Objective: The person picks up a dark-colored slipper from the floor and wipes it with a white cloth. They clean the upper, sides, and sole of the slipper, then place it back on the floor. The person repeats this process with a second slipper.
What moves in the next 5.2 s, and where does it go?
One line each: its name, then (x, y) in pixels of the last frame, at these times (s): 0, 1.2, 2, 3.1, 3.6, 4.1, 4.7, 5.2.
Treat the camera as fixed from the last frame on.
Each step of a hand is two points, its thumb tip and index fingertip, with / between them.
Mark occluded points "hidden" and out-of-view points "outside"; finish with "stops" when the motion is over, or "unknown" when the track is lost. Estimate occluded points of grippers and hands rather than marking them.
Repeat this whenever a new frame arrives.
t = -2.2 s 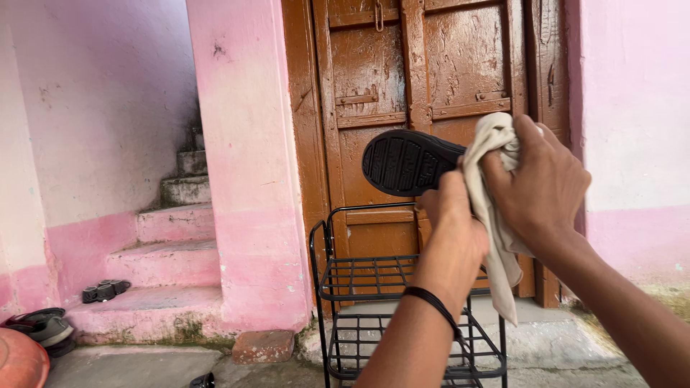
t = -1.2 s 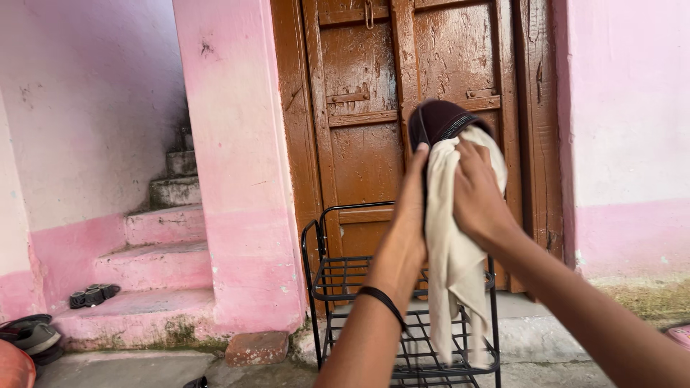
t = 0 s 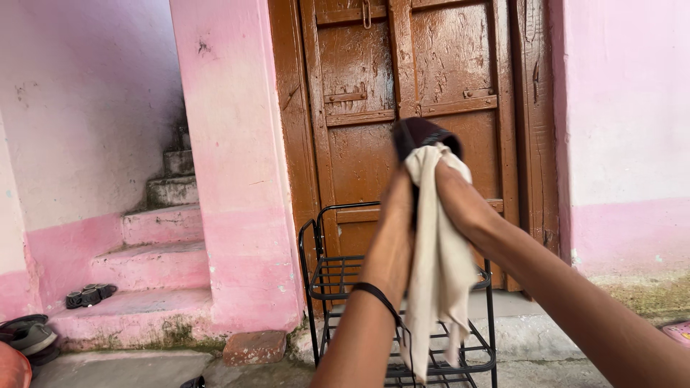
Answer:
dark maroon slipper: (426, 140) (425, 136) (409, 143) (434, 149) (361, 157) (403, 134) (413, 147) (337, 134)
white cloth: (437, 253) (451, 266) (426, 268) (461, 279) (392, 276) (448, 264) (442, 279) (393, 271)
left hand: (415, 150)/(437, 163) (418, 155)/(413, 150) (404, 156)/(407, 165) (425, 160)/(426, 162) (349, 167)/(362, 170) (396, 151)/(406, 148) (415, 172)/(415, 176) (326, 145)/(341, 143)
right hand: (437, 159)/(416, 177) (437, 146)/(415, 160) (420, 166)/(402, 179) (434, 169)/(421, 169) (388, 208)/(386, 182) (424, 164)/(402, 158) (422, 158)/(411, 179) (372, 175)/(363, 198)

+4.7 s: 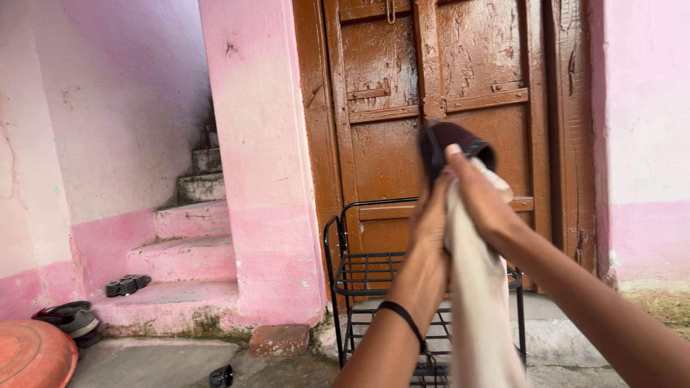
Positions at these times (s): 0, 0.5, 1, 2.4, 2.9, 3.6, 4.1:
dark maroon slipper: (447, 145) (369, 133) (452, 145) (402, 140) (430, 138) (422, 173) (494, 212)
white cloth: (478, 280) (427, 272) (488, 284) (474, 298) (508, 301) (523, 270) (536, 266)
left hand: (450, 171)/(449, 174) (359, 144)/(373, 142) (455, 163)/(450, 157) (416, 140)/(409, 140) (414, 143)/(439, 140) (394, 151)/(353, 141) (474, 178)/(468, 156)
right hand: (457, 156)/(444, 178) (406, 175)/(395, 197) (460, 143)/(438, 171) (463, 159)/(462, 179) (479, 150)/(479, 206) (502, 128)/(518, 177) (553, 122)/(523, 143)

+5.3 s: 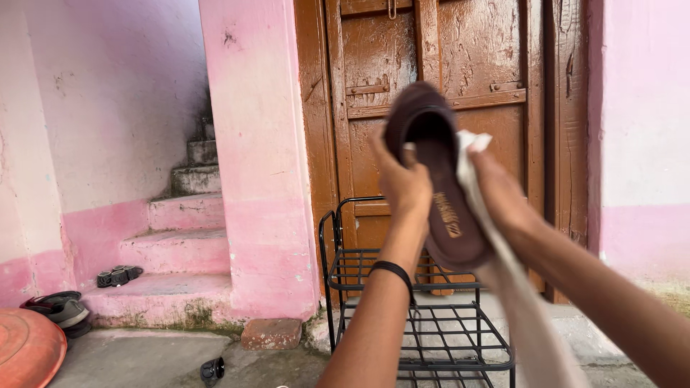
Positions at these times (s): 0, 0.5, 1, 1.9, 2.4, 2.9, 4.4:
dark maroon slipper: (437, 178) (499, 219) (460, 179) (489, 187) (489, 215) (453, 193) (480, 196)
white cloth: (512, 275) (557, 251) (517, 245) (558, 281) (512, 302) (482, 301) (557, 258)
left hand: (408, 147)/(379, 128) (487, 178)/(477, 152) (438, 187)/(416, 146) (465, 193)/(456, 137) (473, 181)/(496, 199) (429, 164)/(430, 158) (468, 208)/(456, 142)
right hand: (481, 154)/(457, 169) (557, 117)/(529, 130) (523, 127)/(501, 143) (540, 152)/(557, 141) (521, 148)/(525, 130) (485, 201)/(480, 211) (521, 161)/(532, 151)

